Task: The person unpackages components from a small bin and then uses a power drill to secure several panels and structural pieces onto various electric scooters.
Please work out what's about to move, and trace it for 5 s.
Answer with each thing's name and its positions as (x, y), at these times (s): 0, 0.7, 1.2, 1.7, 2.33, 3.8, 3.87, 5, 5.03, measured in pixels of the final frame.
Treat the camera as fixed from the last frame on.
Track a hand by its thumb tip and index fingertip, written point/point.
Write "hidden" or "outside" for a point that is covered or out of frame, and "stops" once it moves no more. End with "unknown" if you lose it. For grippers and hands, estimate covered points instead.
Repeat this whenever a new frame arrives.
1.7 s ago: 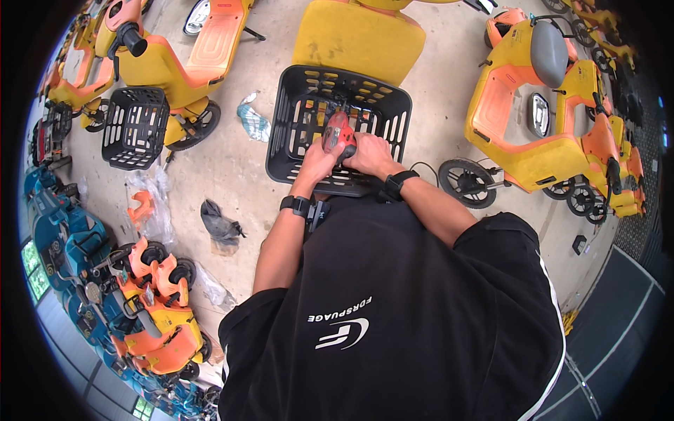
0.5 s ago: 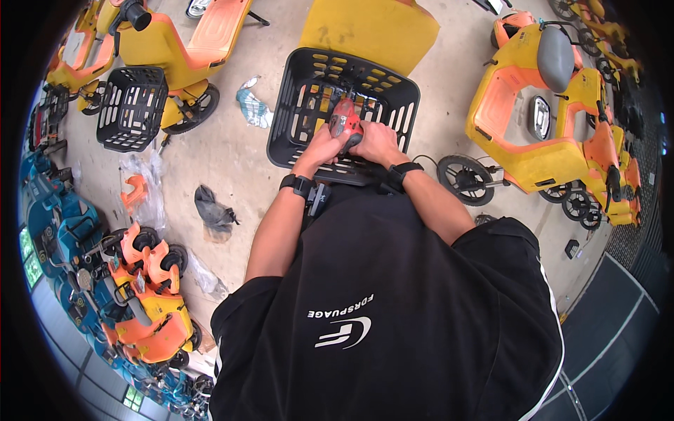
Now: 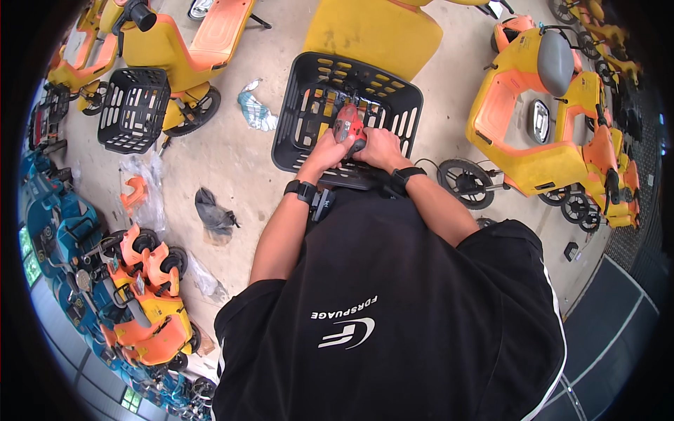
left hand: (356, 136)/(349, 140) (357, 138)/(342, 147) (356, 138)/(339, 143) (356, 140)/(340, 142) (364, 133)/(351, 136) (343, 133)/(331, 130) (341, 135)/(331, 131) stops

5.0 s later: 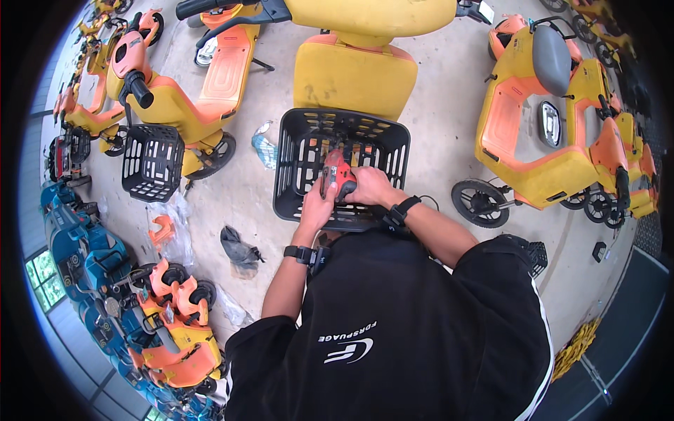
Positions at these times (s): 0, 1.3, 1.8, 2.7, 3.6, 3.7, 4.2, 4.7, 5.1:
red cordless power drill: (337, 174) (336, 173) (336, 173) (337, 172) (345, 172) (347, 168) stops
left hand: (336, 184)/(326, 178) (340, 185)/(325, 177) (337, 185)/(327, 175) (337, 182)/(329, 173) (348, 187)/(332, 177) (345, 180)/(333, 169) (347, 182)/(333, 167) (359, 177)/(337, 157) (357, 181)/(339, 162)
right hand: (350, 198)/(357, 180) (349, 196)/(355, 178) (351, 197)/(356, 179) (352, 196)/(358, 179) (363, 198)/(367, 177) (364, 195)/(369, 174) (364, 194)/(368, 169) (359, 192)/(362, 170) (356, 192)/(360, 167)

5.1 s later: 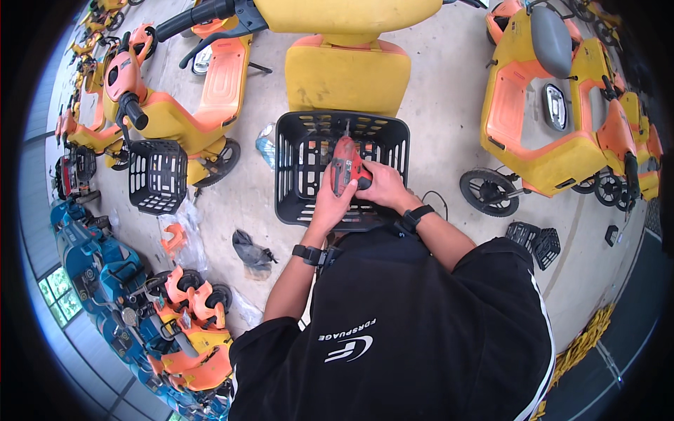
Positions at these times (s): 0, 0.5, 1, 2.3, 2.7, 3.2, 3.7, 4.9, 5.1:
red cordless power drill: (347, 164) (345, 162) (348, 166) (353, 154) (352, 155) (352, 159) (366, 175) (453, 207) (439, 208)
black slotted scooter basket: (342, 168) (342, 168) (342, 168) (342, 168) (342, 168) (342, 168) (340, 188) (294, 197) (294, 197)
left hand: (357, 181)/(339, 163) (357, 176)/(346, 170) (360, 181)/(352, 176) (363, 165)/(345, 166) (363, 167)/(343, 163) (363, 169)/(344, 169) (280, 180)/(253, 179) (301, 305)/(304, 304) (285, 297)/(285, 295)
right hand: (358, 192)/(361, 166) (363, 191)/(365, 166) (367, 193)/(369, 169) (360, 189)/(369, 165) (360, 185)/(370, 170) (362, 188)/(370, 172) (378, 196)/(379, 173) (460, 227)/(466, 224) (439, 217)/(444, 216)

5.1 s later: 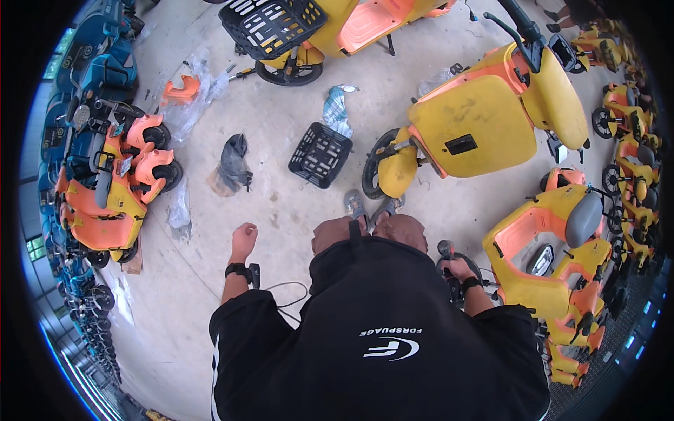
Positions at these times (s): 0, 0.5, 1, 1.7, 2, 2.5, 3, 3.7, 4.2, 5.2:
red cordless power drill: (447, 259) (412, 261) (282, 205) (220, 274) (227, 283) (223, 295) (211, 286) (180, 195) (174, 117) (178, 91)
dark grey plastic bin: hidden hidden (393, 301) (391, 274) (403, 268) (390, 293) (367, 254) (309, 156) (292, 155) (220, 194)
left hand: (256, 228)/(255, 226) (319, 229)/(323, 219) (287, 216)/(290, 212) (223, 287)/(220, 281) (242, 281)/(237, 280) (241, 281)/(238, 280) (217, 293)/(216, 294) (182, 207)/(181, 209) (172, 126)/(170, 127) (172, 98)/(171, 97)
right hand: (442, 266)/(444, 268) (407, 268)/(403, 258) (318, 286)/(325, 271) (383, 291)/(375, 288) (397, 285)/(392, 283) (384, 310)/(386, 309) (375, 276)/(368, 277) (315, 180)/(316, 181) (282, 181)/(282, 181) (213, 207)/(214, 209)

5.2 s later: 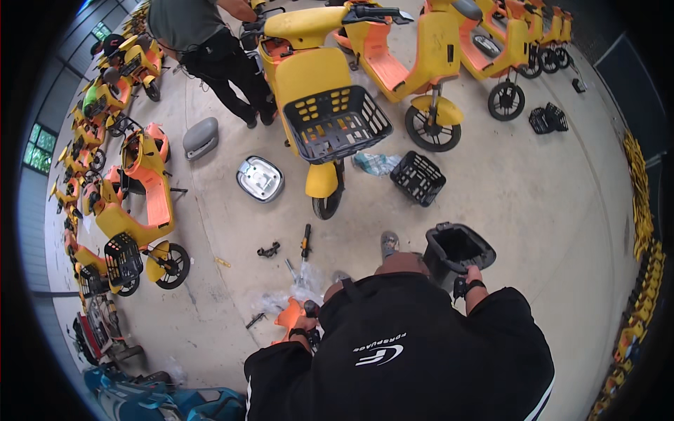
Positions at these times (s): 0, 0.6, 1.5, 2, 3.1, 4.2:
red cordless power drill: (311, 314) (330, 322) (348, 314) (320, 300) (291, 281) (331, 128)
dark grey plastic bin: (458, 252) (410, 200) (381, 201) (384, 189) (381, 195) hidden
left hand: (317, 322)/(314, 325) (338, 325)/(333, 321) (359, 323)/(352, 324) (333, 310)/(328, 315) (298, 290)/(294, 292) (327, 149)/(318, 135)
right hand: (465, 266)/(465, 269) (422, 218)/(422, 220) (400, 213)/(398, 214) (408, 200)/(411, 207) (387, 221)/(390, 224) (329, 116)/(329, 124)

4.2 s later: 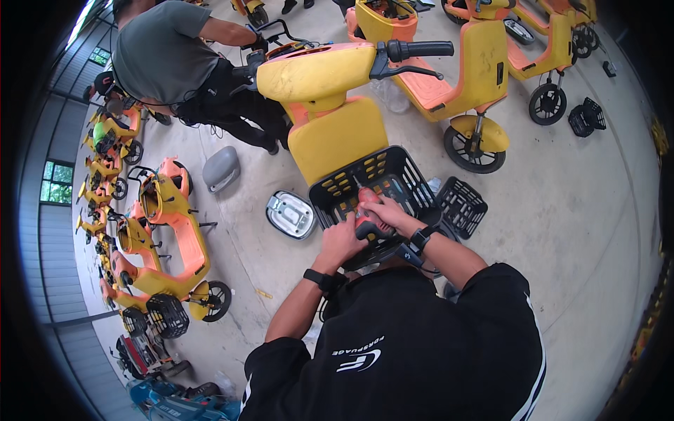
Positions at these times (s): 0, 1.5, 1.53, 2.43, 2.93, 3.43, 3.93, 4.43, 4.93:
left hand: (366, 241)/(354, 221) (369, 231)/(356, 216) (369, 232)/(356, 216) (370, 233)/(357, 214) (376, 232)/(364, 213) (373, 228)/(361, 209) (372, 227)/(359, 210) stops
right hand: (365, 203)/(365, 206) (364, 192)/(363, 199) (364, 192)/(363, 199) (364, 194)/(364, 202) (372, 193)/(371, 201) (371, 188)/(371, 194) stops

